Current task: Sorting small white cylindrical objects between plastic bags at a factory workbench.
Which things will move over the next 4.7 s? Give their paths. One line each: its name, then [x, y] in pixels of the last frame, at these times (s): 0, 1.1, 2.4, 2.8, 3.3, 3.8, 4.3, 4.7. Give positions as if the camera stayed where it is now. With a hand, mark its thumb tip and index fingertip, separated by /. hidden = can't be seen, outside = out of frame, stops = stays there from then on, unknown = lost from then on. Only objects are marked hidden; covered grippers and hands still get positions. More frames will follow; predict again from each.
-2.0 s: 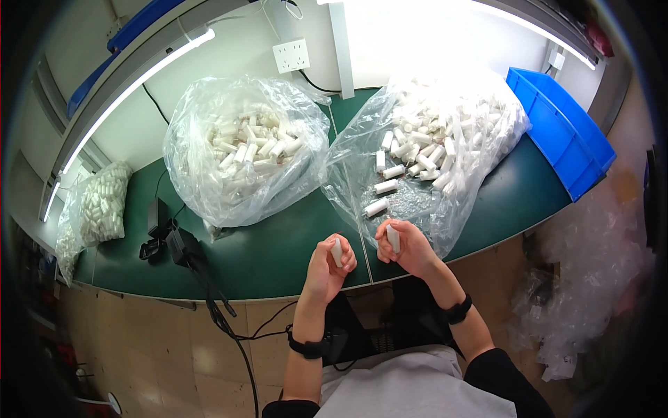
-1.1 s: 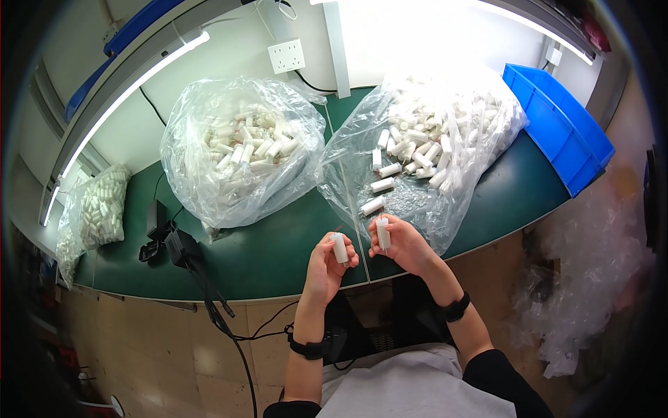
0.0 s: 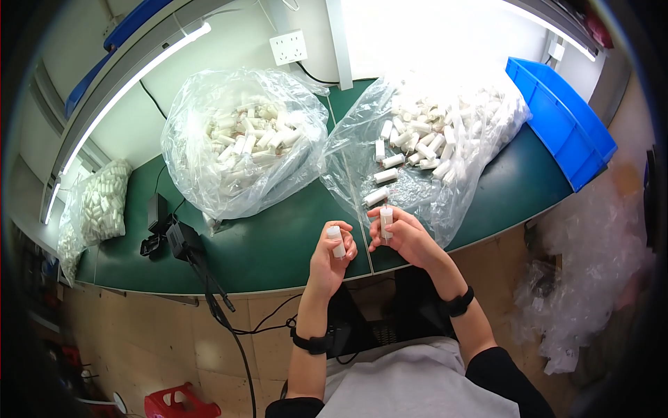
small white cylinder: [336, 241] [346, 239] [330, 238] [328, 237] [329, 239] [330, 237] [344, 233] [363, 238]
small white cylinder: [386, 222] [376, 230] [358, 236] [356, 232] [358, 233] [357, 232] [370, 221] [370, 232]
left hand: [340, 235]/[346, 231] [363, 242]/[353, 231] [343, 236]/[341, 231] [341, 232]/[339, 229] [346, 234]/[339, 232] [349, 234]/[337, 229] [345, 234]/[349, 223] [365, 242]/[362, 228]
right hand: [386, 225]/[373, 214] [374, 243]/[369, 224] [369, 251]/[369, 230] [375, 240]/[378, 230] [377, 237]/[374, 230] [376, 236]/[375, 231] [386, 226]/[385, 223] [389, 227]/[390, 226]

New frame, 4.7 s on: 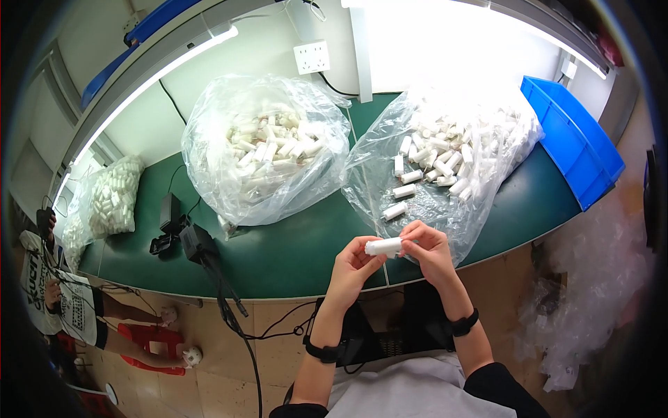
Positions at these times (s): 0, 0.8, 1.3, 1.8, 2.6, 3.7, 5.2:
small white cylinder: [380, 250] [393, 241] [315, 158] hidden hidden hidden hidden
small white cylinder: [387, 245] [397, 227] [319, 145] hidden hidden hidden hidden
small white cylinder: [395, 211] [395, 211] hidden hidden hidden [350, 233] hidden
small white cylinder: [404, 190] [404, 190] [404, 190] [404, 190] [404, 190] [424, 193] [416, 195]
left hand: [382, 254]/[379, 241] [392, 258]/[380, 237] [389, 251]/[383, 236] [377, 248]/[379, 239] [400, 216]/[397, 201] [342, 234]/[351, 219] [349, 232]/[349, 251]
right hand: [406, 240]/[407, 239] [411, 233]/[409, 228] [338, 147]/[333, 151] [383, 247]/[381, 233] [414, 209]/[418, 196] [415, 191]/[415, 179] [421, 179]/[402, 185]

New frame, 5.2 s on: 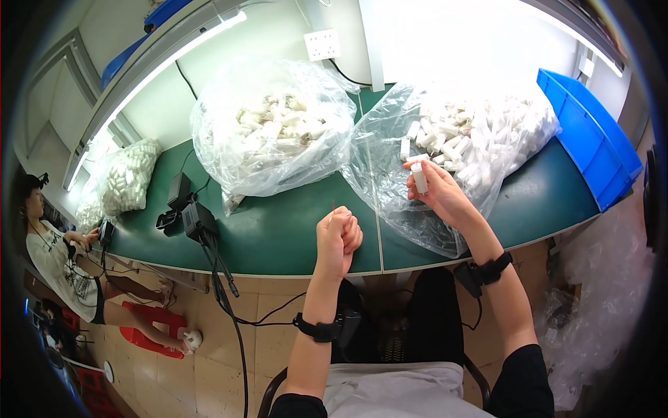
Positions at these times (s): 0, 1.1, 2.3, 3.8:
small white cylinder: hidden [348, 219] [356, 212] [386, 229]
small white cylinder: [420, 178] [417, 184] [414, 180] [395, 221]
left hand: [345, 210]/[344, 231] [335, 208]/[356, 203] [350, 206]/[355, 198] [393, 226]/[383, 216]
right hand: [426, 161]/[406, 167] [425, 159]/[401, 179] [416, 175]/[402, 177] [402, 223]/[398, 212]

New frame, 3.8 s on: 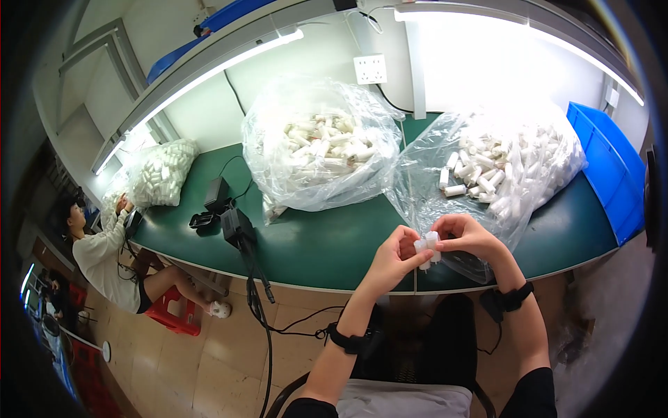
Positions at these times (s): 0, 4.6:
left hand: [428, 251]/[420, 241] [348, 166]/[350, 166]
right hand: [437, 248]/[433, 238] [444, 236]/[443, 233]

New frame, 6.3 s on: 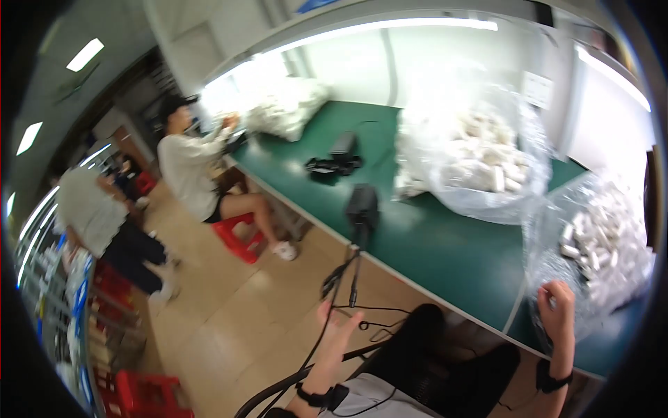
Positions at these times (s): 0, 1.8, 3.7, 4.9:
black cable bundle: [334, 301] [404, 287] [307, 332] [305, 326]
thin black cable: [517, 406] [517, 406] [517, 406] [524, 395]
left hand: [362, 312]/[338, 303] [417, 290]/[425, 298] [342, 327]/[351, 329] [342, 318]/[357, 312]

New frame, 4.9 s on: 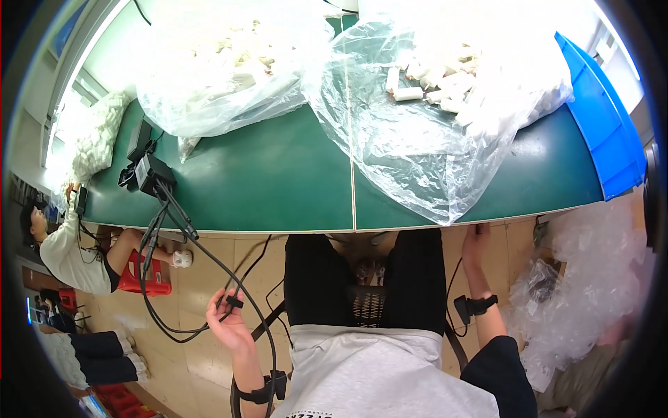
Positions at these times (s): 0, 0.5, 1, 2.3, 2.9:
black cable bundle: [204, 327] [231, 338] [260, 323] [255, 342] [255, 342]
thin black cable: [454, 274] [410, 271] hidden hidden hidden
left hand: [209, 304]/[219, 289] [265, 324]/[281, 317] [293, 351]/[289, 339] [258, 348]/[249, 353] [256, 341]/[253, 342]
right hand: [468, 217]/[468, 215] [415, 275]/[408, 283] [402, 277]/[408, 263] [473, 367]/[489, 357] [456, 366]/[462, 378]

